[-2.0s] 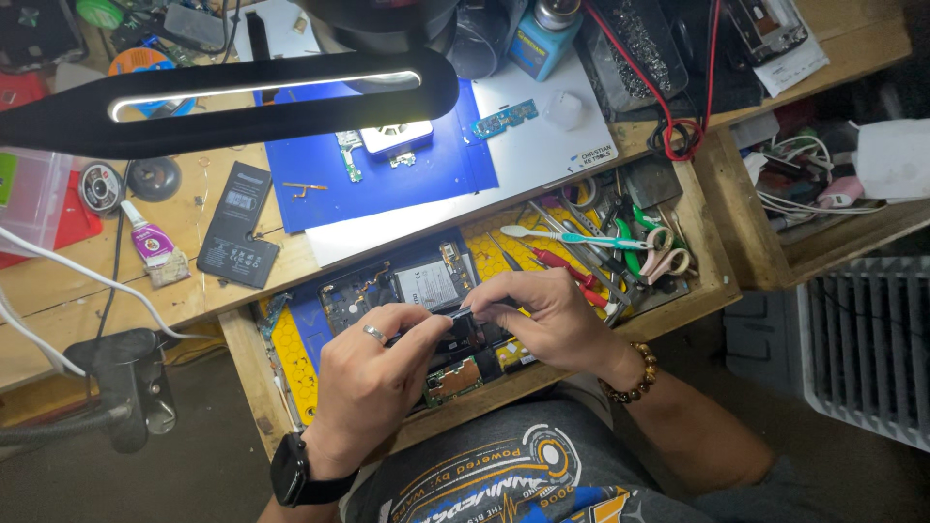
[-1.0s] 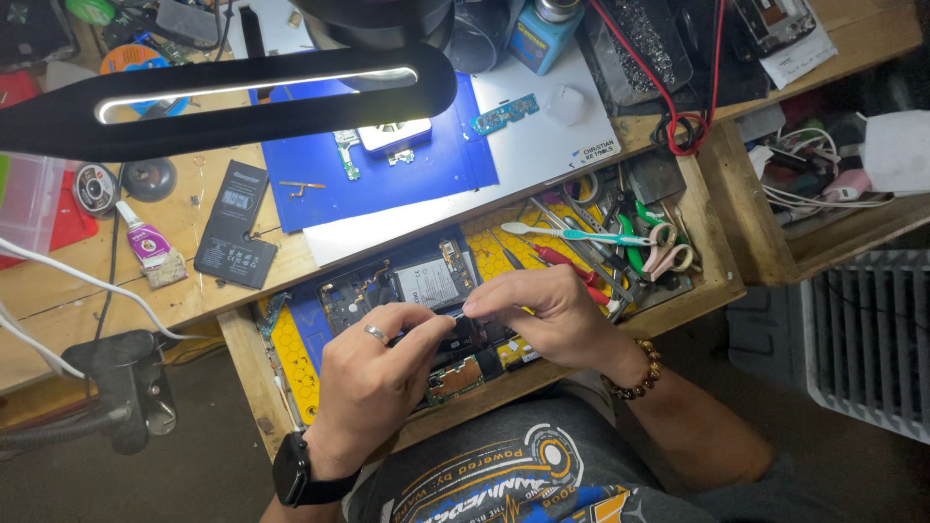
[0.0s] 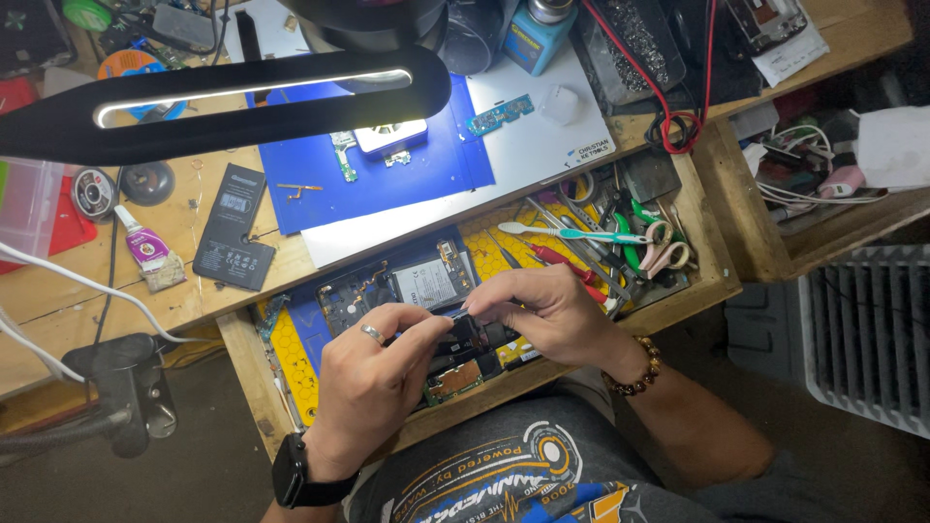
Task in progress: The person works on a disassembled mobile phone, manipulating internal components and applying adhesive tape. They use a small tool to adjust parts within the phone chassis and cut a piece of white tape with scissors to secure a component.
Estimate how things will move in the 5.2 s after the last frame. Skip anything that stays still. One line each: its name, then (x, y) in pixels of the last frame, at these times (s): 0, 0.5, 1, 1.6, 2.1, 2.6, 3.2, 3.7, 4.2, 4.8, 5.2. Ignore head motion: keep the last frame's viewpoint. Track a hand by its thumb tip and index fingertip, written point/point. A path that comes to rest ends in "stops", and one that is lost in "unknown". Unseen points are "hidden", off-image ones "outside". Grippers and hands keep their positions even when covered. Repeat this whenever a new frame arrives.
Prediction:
black phone chassis with pink pads: (453, 337) (455, 337) (455, 337) (456, 338) (453, 336) (444, 344) (449, 340) (455, 342) (436, 374) stops
left hand: (434, 338)/(444, 319) (434, 339)/(448, 319) (432, 340)/(449, 318) (434, 342)/(450, 318) (435, 337)/(447, 315) (434, 330)/(440, 316) (435, 336)/(454, 310) (440, 343)/(458, 315) (431, 320)/(466, 328) (430, 325)/(487, 349) (426, 326)/(486, 345)
right hand: (488, 313)/(475, 309) (486, 313)/(478, 309) (486, 312)/(478, 308) (488, 315)/(478, 309) (491, 309)/(475, 305) (492, 308)/(476, 301) (491, 306)/(474, 301) (490, 312)/(475, 307) (482, 308)/(467, 309) (467, 314)/(443, 301) (468, 303)/(450, 295)

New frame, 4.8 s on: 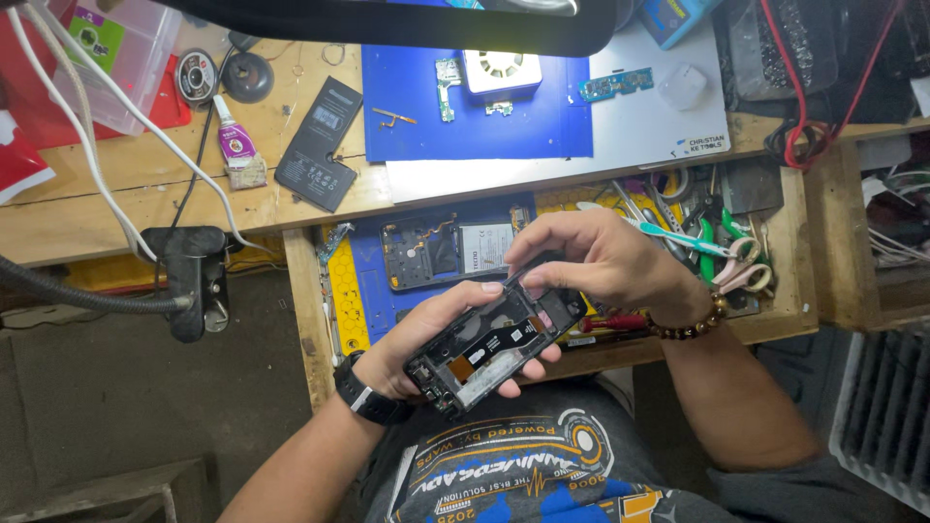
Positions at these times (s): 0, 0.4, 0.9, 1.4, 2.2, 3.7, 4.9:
black phone chassis with pink pads: (491, 341) (489, 336) (492, 345) (492, 308) (497, 304) (498, 298) (486, 305)
left hand: (492, 283)/(542, 321) (486, 283)/(541, 316) (496, 292)/(520, 306) (514, 305)/(501, 290) (519, 301)/(502, 279) (514, 301)/(504, 274) (487, 283)/(495, 265)
right hand: (532, 281)/(511, 263) (536, 270)/(521, 258) (536, 280)/(533, 266) (558, 277)/(560, 258) (532, 284)/(528, 284) (524, 280)/(525, 281) (527, 264)/(523, 265)

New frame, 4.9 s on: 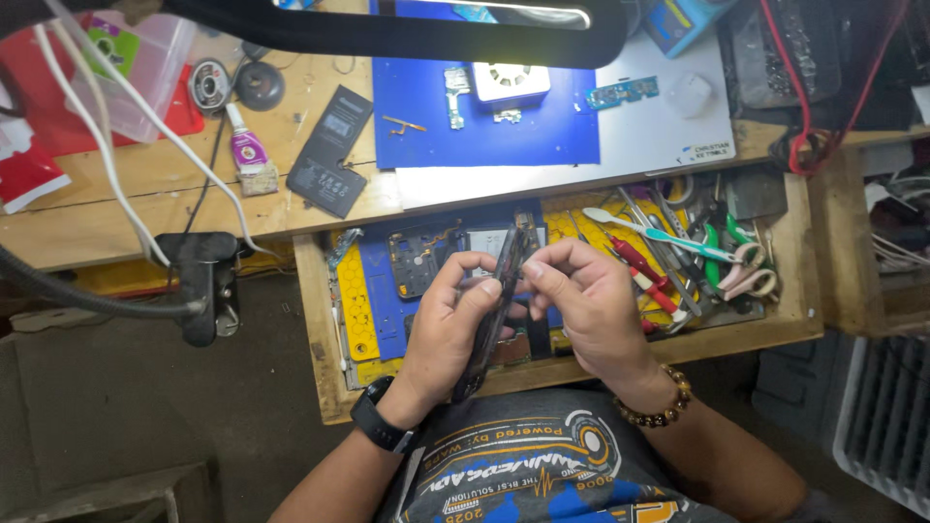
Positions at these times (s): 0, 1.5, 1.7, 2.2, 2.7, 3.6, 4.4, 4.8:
black phone chassis with pink pads: (493, 308) (485, 321) (498, 323) (509, 331) (510, 330) (502, 313) stops
left hand: (493, 285)/(501, 268) (469, 265)/(509, 263) (475, 276)/(514, 265) (509, 295)/(524, 287) (515, 305)/(522, 283) (513, 295)/(520, 283) (516, 300)/(520, 286) (518, 302)/(520, 290)
right hand: (533, 266)/(528, 267) (508, 297)/(498, 256) (515, 283)/(515, 250) (525, 283)/(527, 262) (527, 292)/(530, 253) (536, 278)/(543, 250) (541, 289)/(533, 279) (542, 292)/(535, 282)

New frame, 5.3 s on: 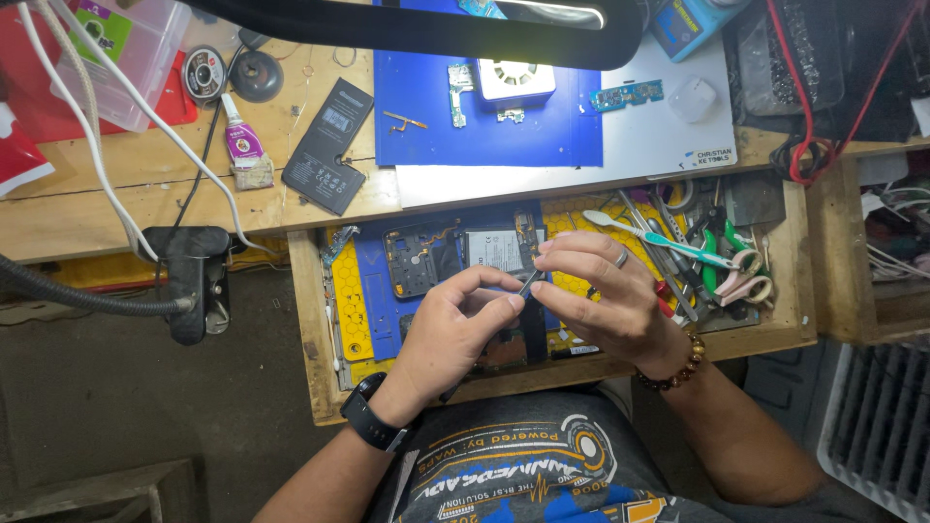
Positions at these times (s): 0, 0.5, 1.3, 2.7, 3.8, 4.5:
black phone chassis with pink pads: (501, 320) (503, 320) (503, 322) (502, 335) (492, 349) (488, 343)
left hand: (517, 302)/(522, 291) (518, 304)/(521, 294) (520, 310)/(521, 297) (524, 310)/(528, 305) (510, 305)/(526, 312) (493, 289)/(533, 316)
right hand: (541, 296)/(536, 287) (542, 296)/(540, 286) (543, 294)/(551, 282) (561, 315)/(555, 293) (548, 307)/(546, 298) (537, 297)/(538, 288)

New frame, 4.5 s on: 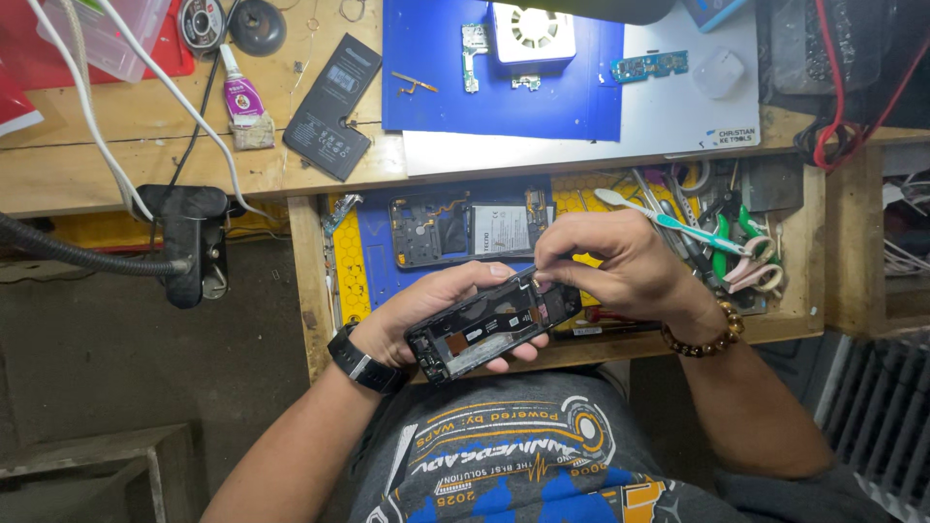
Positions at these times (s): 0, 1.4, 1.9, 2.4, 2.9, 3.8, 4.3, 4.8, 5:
black phone chassis with pink pads: (491, 323) (484, 318) (465, 293) (469, 298) (468, 295) (460, 295) stops
small thin silver-black flex cable: hidden hidden hidden hidden (491, 258) (464, 227) (461, 169) (457, 139) (477, 126)
left hand: (500, 267)/(539, 297) (484, 274)/(517, 284) (465, 290)/(460, 254) (481, 279)/(474, 256) (472, 264)/(471, 257) (444, 231)/(445, 228) (439, 179)/(442, 173) (443, 123)/(445, 124) (427, 132)/(434, 113)
right hand: (546, 277)/(547, 268) (547, 271)/(536, 246) (533, 263)/(528, 237) (517, 263)/(514, 236) (517, 267)/(513, 241) (514, 268)/(515, 246) (500, 262)/(514, 239) (507, 267)/(520, 247) (512, 268)/(525, 250)

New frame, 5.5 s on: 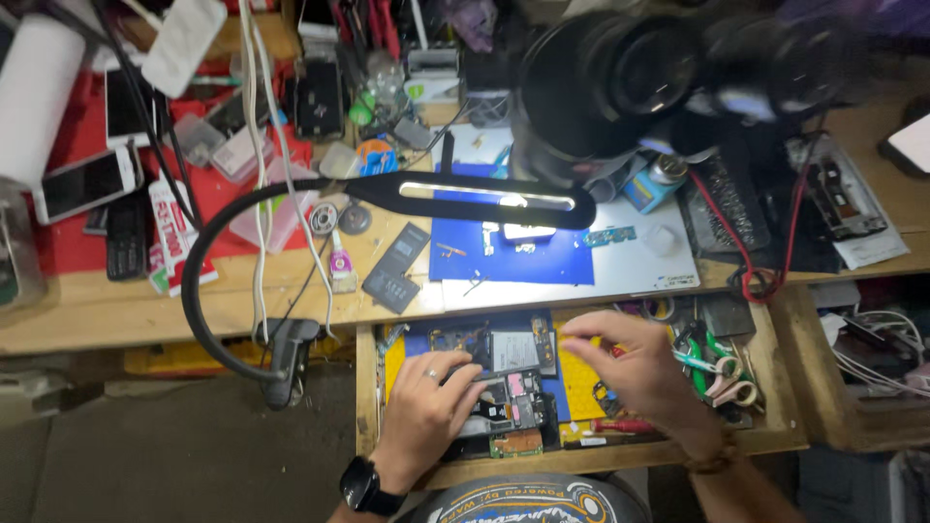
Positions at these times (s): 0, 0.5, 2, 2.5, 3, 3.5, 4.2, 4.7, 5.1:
black phone chassis with pink pads: (491, 404) (502, 401) (481, 376) (461, 382) (442, 368) (432, 382) stops
left hand: (480, 386)/(475, 371) (466, 395)/(469, 378) (446, 382)/(442, 367) (428, 380)/(424, 365) (422, 376)/(424, 364) (450, 409)/(456, 390) (446, 417)/(458, 403) (458, 403)/(465, 397) (443, 420)/(474, 382)

